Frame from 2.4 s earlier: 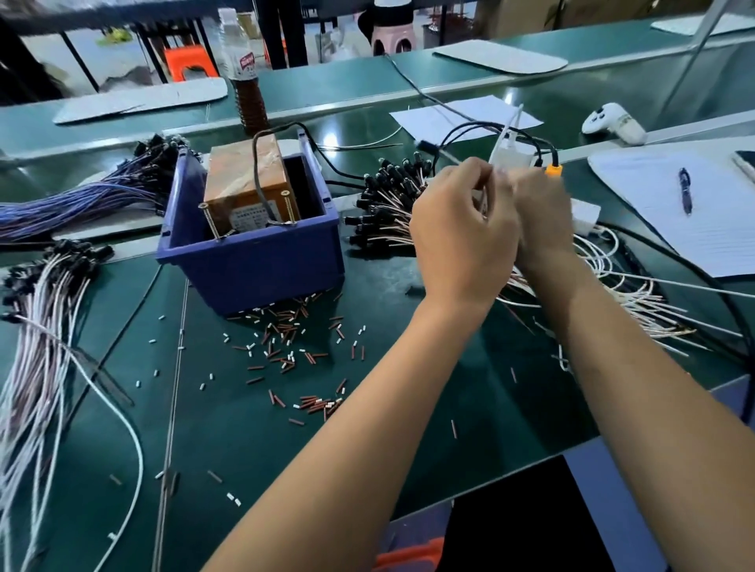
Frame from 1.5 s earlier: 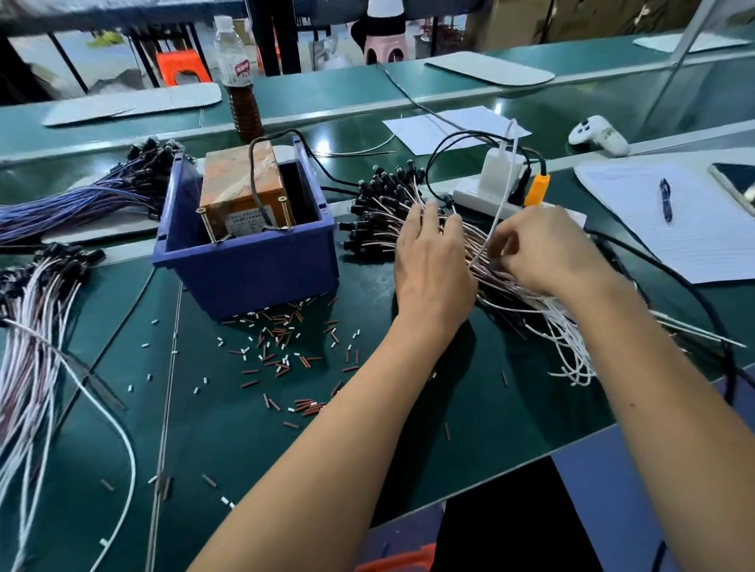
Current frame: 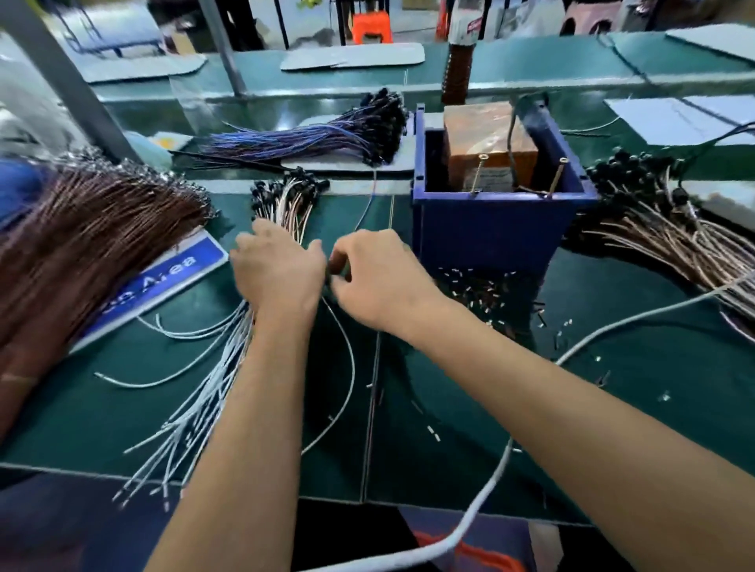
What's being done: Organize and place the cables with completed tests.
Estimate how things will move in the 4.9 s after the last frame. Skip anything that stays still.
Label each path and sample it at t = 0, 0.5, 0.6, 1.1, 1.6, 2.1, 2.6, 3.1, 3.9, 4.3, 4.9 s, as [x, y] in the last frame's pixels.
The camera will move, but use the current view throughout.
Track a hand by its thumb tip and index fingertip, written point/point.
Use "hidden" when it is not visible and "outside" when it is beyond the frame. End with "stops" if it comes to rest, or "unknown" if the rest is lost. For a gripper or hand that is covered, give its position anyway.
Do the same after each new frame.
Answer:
white and brown wire with black bulb socket: hidden hidden [280, 229] [328, 160] [460, 246] [488, 268] [489, 272] [484, 264] [453, 304] [457, 303] [453, 309]
left hand: [312, 240]/[268, 241] [277, 256]/[255, 244] [279, 256]/[261, 249] [284, 152]/[284, 168] [465, 191]/[460, 203] [476, 274]/[480, 277] [481, 275]/[480, 278] [470, 269]/[469, 275] [477, 240]/[488, 247] [487, 253]/[496, 260] [482, 251]/[496, 265]
right hand: [335, 276]/[336, 273] [337, 291]/[324, 287] [331, 294]/[322, 289] [383, 161]/[380, 156] [509, 211]/[508, 200] [507, 266]/[509, 252] [505, 261]/[502, 261] [526, 244]/[530, 252] [557, 232]/[515, 277] [483, 282]/[474, 323] [462, 328]/[483, 356]

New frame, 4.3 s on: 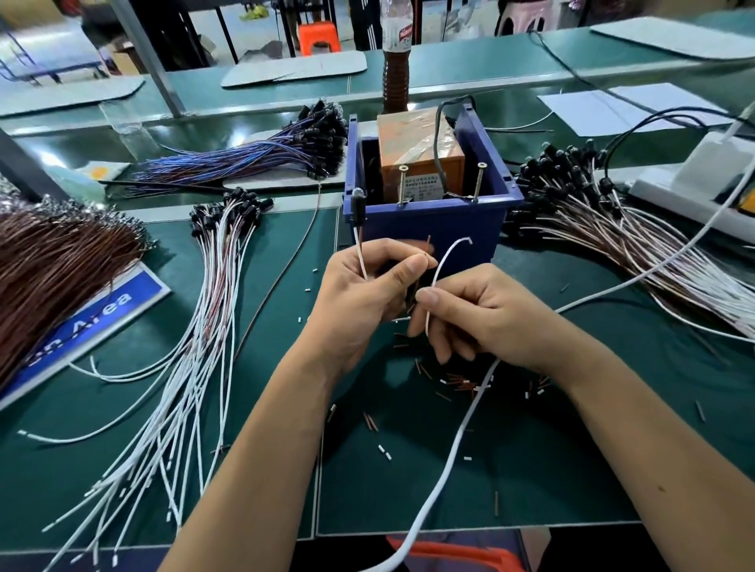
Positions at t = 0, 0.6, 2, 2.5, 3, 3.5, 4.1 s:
white and brown wire with black bulb socket: [395, 316] [393, 322] [408, 279] [412, 291] [413, 291] [414, 291] [505, 270]
left hand: [419, 263]/[427, 269] [414, 261]/[432, 272] [387, 208]/[385, 206] [387, 217]/[397, 219] [389, 215]/[397, 215] [390, 213]/[398, 211] [495, 168]/[501, 173]
right hand: [418, 292]/[414, 334] [404, 340]/[427, 366] [503, 214]/[502, 197] [501, 219]/[490, 197] [505, 219]/[485, 204] [501, 222]/[484, 195] [620, 184]/[607, 180]

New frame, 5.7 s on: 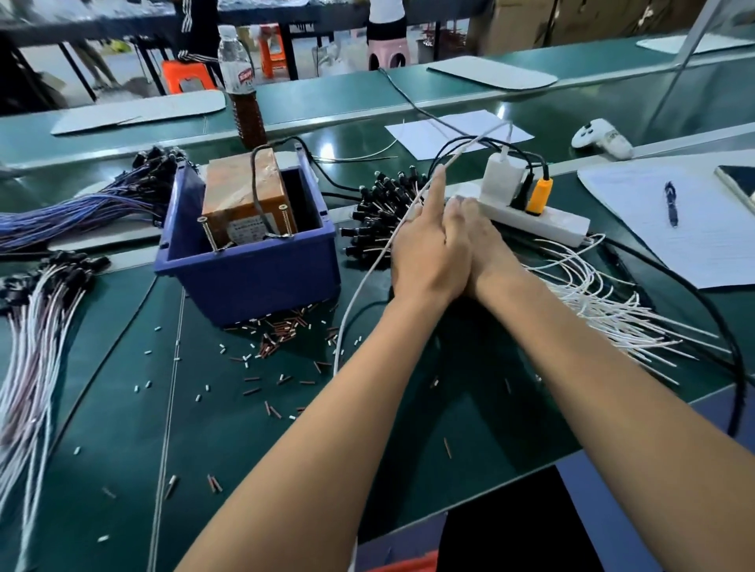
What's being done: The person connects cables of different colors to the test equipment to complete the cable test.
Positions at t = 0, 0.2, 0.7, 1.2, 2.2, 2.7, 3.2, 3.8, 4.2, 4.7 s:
white and brown wire with black bulb socket: hidden hidden hidden [10, 321] [42, 325] [14, 292] [125, 301] [225, 309] [277, 313] [279, 317]
left hand: [452, 204]/[442, 165] [451, 199]/[442, 171] [392, 206]/[408, 202] [29, 329]/[39, 322] [54, 310]/[19, 320] outside/[49, 236] unknown
right hand: [438, 225]/[437, 214] [459, 230]/[457, 239] [421, 203]/[410, 195] [126, 367]/[102, 360] [62, 237]/[16, 302] [17, 284]/[29, 314] unknown

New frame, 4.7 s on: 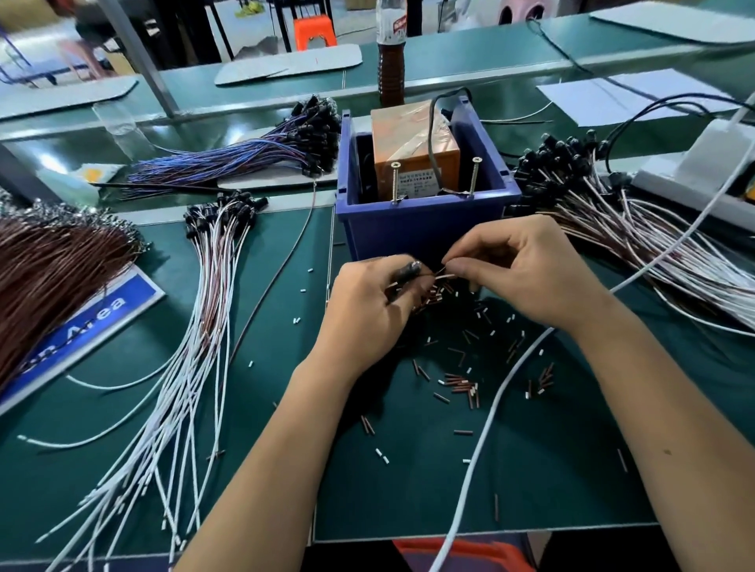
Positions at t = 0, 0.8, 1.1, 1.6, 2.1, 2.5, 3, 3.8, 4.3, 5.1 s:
white and brown wire with black bulb socket: [436, 277] [403, 304] [385, 375] [387, 400] [385, 398] [384, 407] [383, 415] [408, 368] [412, 356] [412, 359]
left hand: [426, 277]/[427, 281] [399, 249]/[414, 258] [396, 242]/[411, 253] [417, 261]/[433, 273] [398, 250]/[416, 259] [404, 255]/[422, 261] [410, 259]/[427, 268] [391, 221]/[388, 216] [377, 206]/[385, 210] [382, 206]/[389, 208]
right hand: [449, 268]/[447, 264] [574, 235]/[521, 207] [452, 257]/[438, 298] [409, 304]/[432, 343] [435, 254]/[423, 249] [437, 257]/[436, 247] [447, 247]/[437, 249] [490, 191]/[486, 202] [492, 178]/[483, 193] [493, 181]/[483, 192]

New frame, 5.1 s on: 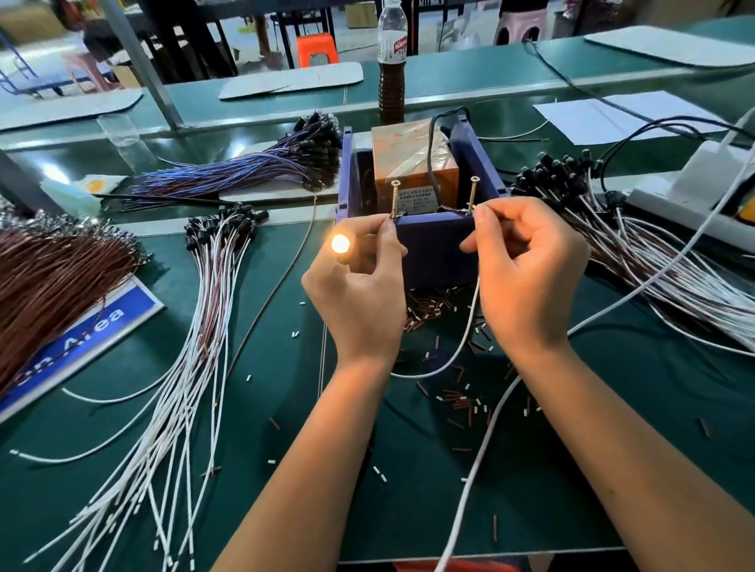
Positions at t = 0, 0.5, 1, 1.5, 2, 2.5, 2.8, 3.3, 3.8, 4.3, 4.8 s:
white and brown wire with black bulb socket: [410, 376] [530, 376] [751, 242] outside [738, 209] [661, 253] hidden hidden hidden hidden hidden
white and brown wire with black bulb socket: hidden hidden hidden hidden hidden hidden hidden hidden hidden [223, 288] [253, 308]
left hand: [382, 224]/[389, 226] [530, 197]/[542, 208] outside outside [689, 185]/[675, 211] [663, 230]/[630, 252] [659, 219]/[632, 274] [330, 238]/[341, 275] [258, 273]/[256, 272] [219, 266]/[212, 263] [259, 294]/[254, 296]
right hand: [490, 202]/[481, 212] [629, 170]/[626, 180] outside outside [741, 216]/[726, 226] [645, 240]/[638, 261] outside/[741, 177] [383, 250]/[367, 250] [290, 292]/[275, 285] [278, 301]/[267, 300] [266, 250]/[254, 287]

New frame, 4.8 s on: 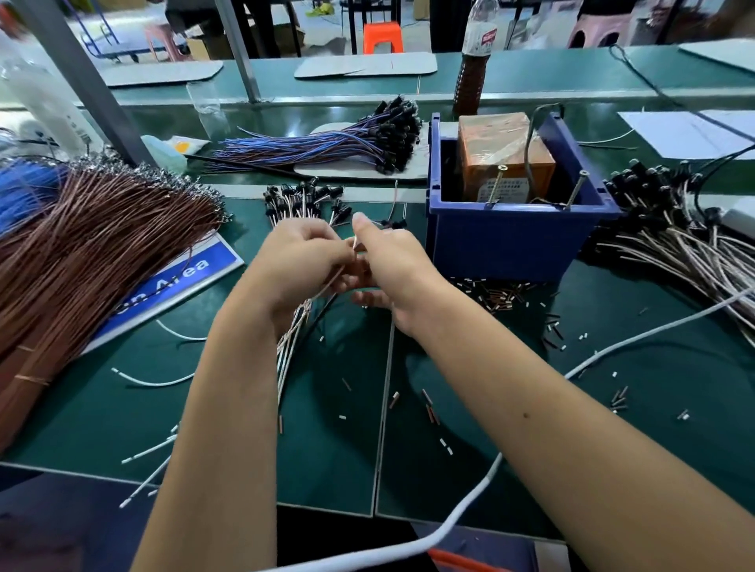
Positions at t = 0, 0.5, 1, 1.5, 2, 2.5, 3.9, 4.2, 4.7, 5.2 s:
white and brown wire with black bulb socket: [336, 274] [350, 261] [343, 178] [413, 217] [475, 253] [520, 282] [511, 257] [504, 240] [500, 312] [470, 428]
left hand: [343, 261]/[342, 261] [355, 221]/[361, 232] [285, 166]/[269, 175] unknown
right hand: [354, 220]/[340, 254] [351, 231]/[342, 268] [388, 118]/[347, 143] unknown

